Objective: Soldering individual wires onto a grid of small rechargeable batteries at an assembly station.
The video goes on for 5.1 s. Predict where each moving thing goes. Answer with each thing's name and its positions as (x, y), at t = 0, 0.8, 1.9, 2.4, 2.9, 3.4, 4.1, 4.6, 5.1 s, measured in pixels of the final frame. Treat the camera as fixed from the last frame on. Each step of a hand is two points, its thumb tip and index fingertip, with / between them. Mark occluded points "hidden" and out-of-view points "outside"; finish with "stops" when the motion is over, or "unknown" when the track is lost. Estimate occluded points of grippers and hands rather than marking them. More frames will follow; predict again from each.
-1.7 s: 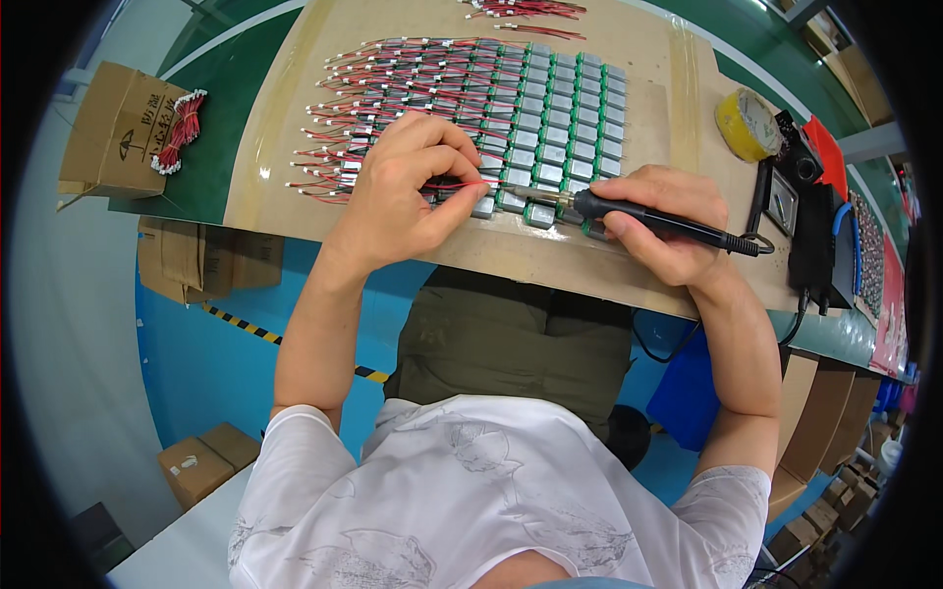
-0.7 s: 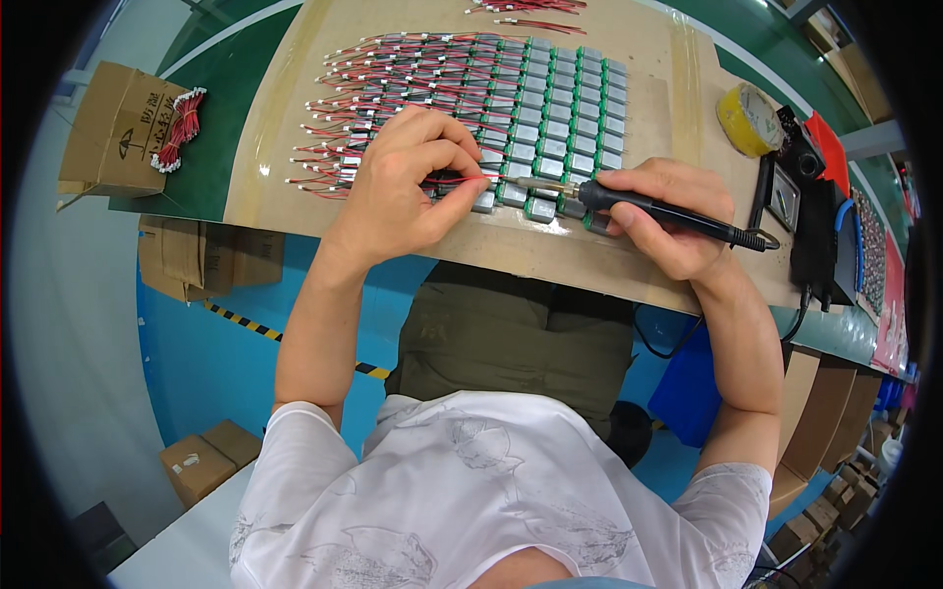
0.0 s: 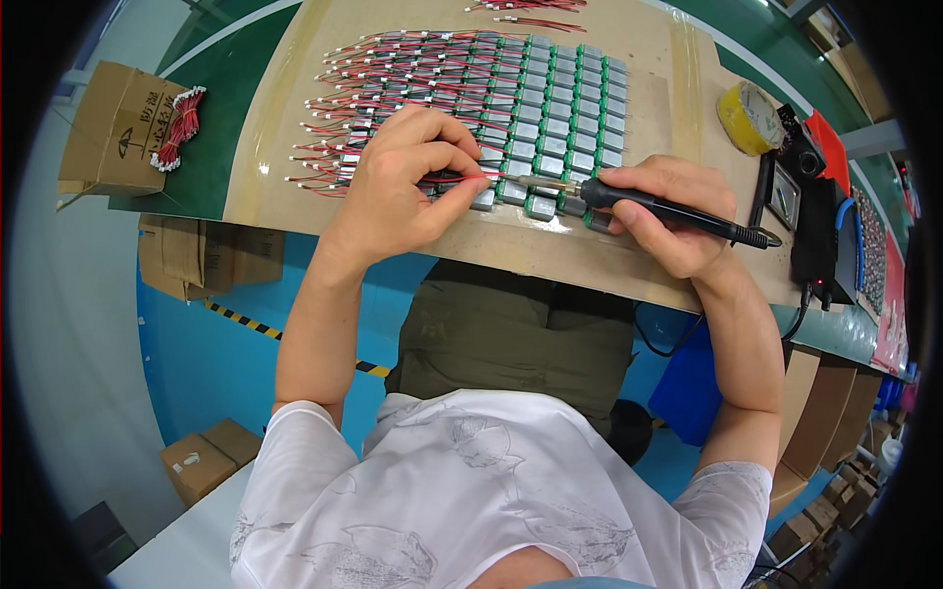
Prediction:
black soldering iron: (641, 203) (643, 204) (635, 214) (633, 215) (633, 216) (638, 212) (660, 161) (692, 123) (699, 120)
left hand: (472, 181)/(467, 174) (475, 192)/(469, 182) (468, 198)/(460, 195) (468, 197)/(460, 194) (468, 196)/(461, 194) (470, 194)/(461, 193) (469, 195)/(460, 194) (470, 194)/(462, 192) (463, 206)/(459, 192)
right hand: (622, 206)/(608, 174) (628, 206)/(610, 175) (617, 219)/(605, 186) (618, 218)/(605, 189) (618, 218)/(603, 190) (620, 218)/(606, 186) (647, 161)/(637, 126) (674, 122)/(664, 90) (667, 112)/(662, 92)

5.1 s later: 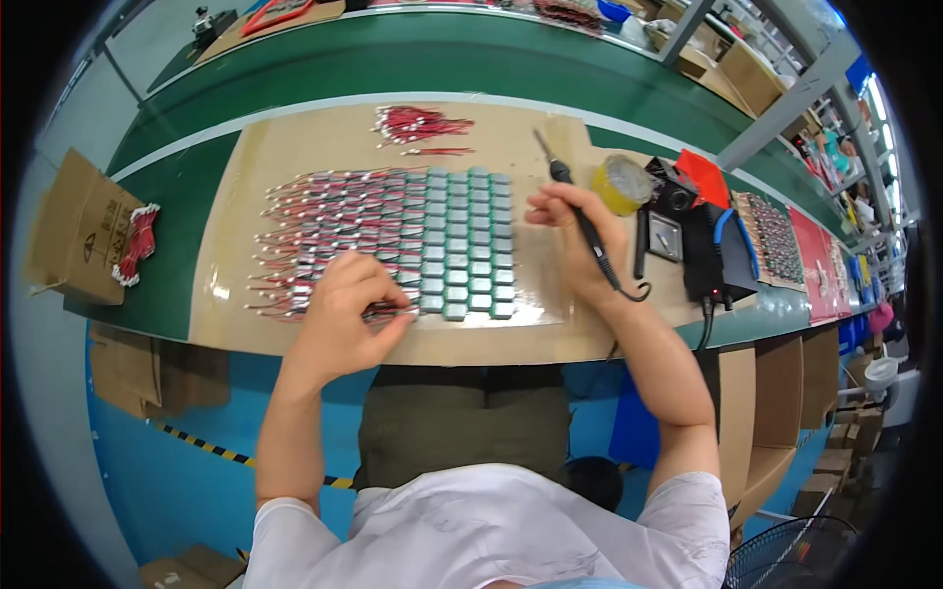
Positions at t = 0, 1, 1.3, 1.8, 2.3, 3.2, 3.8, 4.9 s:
black soldering iron: (575, 203) (525, 176) (521, 181) (517, 181) stops
red and black wire lead with white plug: (383, 312) (362, 300) (362, 300) (362, 300) (362, 300) hidden hidden hidden
small bunch of red and black wire leads: hidden hidden hidden hidden (396, 118) (396, 132) (365, 120) (404, 180)
left hand: (400, 316)/(395, 305) (519, 329)/(526, 296) (518, 328)/(521, 298) (514, 326)/(521, 294) (395, 125)/(395, 110) (396, 127)/(397, 125) (375, 116)/(367, 114) (415, 190)/(407, 189)
right hand: (548, 205)/(542, 190) (510, 184)/(501, 163) (508, 186)/(496, 170) (506, 188)/(497, 169) (511, 182)/(501, 162) (500, 185)/(500, 160) (496, 174)/(496, 154) (484, 183)/(483, 155)

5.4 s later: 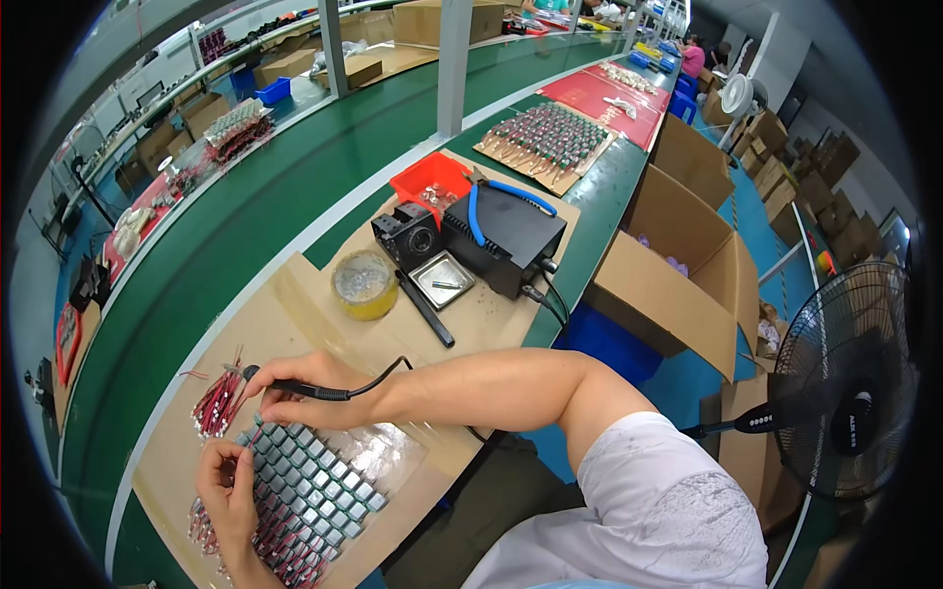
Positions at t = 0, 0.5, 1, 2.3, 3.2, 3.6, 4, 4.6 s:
black soldering iron: (284, 384) (286, 385) (286, 427) (280, 427) (315, 387) (294, 370) (295, 371) (305, 378)
small bunch of red and black wire leads: (234, 459) (234, 458) (257, 470) (250, 463) (227, 440) (217, 446) (217, 444) (235, 446)
left hand: (244, 452)/(241, 460) (243, 452)/(242, 460) (277, 473)/(267, 463) (262, 466)/(254, 469) (240, 431)/(239, 432) (230, 433)/(229, 433) (229, 433)/(230, 432) (246, 437)/(242, 437)
right hand: (271, 415)/(251, 395) (272, 416)/(252, 394) (282, 457)/(263, 440) (277, 454)/(259, 439) (290, 411)/(269, 395) (283, 388)/(259, 363) (285, 382)/(266, 361) (291, 388)/(276, 383)

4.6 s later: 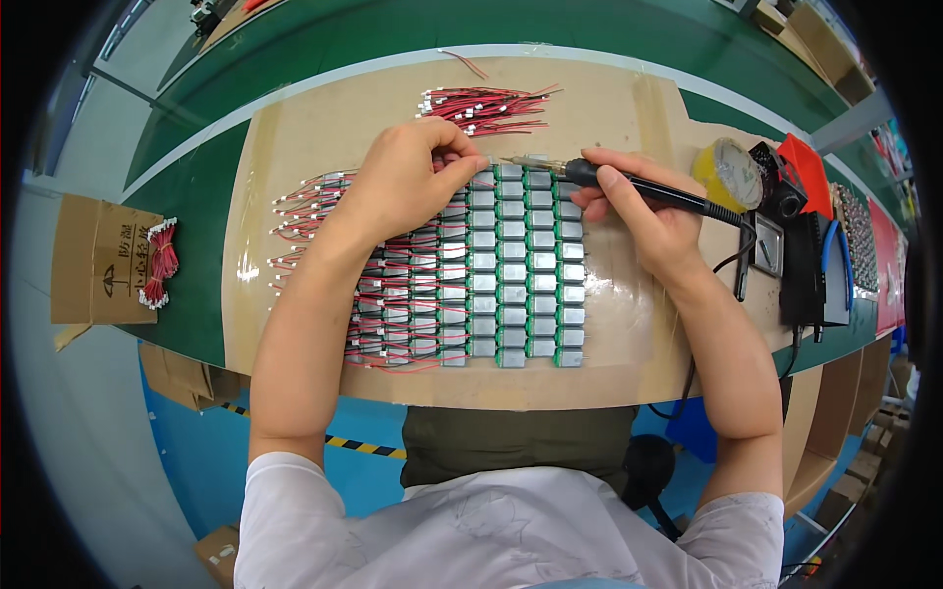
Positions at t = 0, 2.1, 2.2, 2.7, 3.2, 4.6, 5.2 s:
black soldering iron: (626, 183) (623, 185) (623, 185) (624, 185) (595, 182) (596, 179) (630, 185)
small bunch of red and black wire leads: (452, 159) hidden hidden (453, 160) (414, 163) (408, 171) (456, 165)
right hand: (604, 175)/(585, 153) (598, 179)/(580, 158) (599, 178)/(582, 157) (598, 177)/(582, 159) (556, 184)/(553, 165) (546, 179)/(544, 158) (605, 179)/(589, 160)

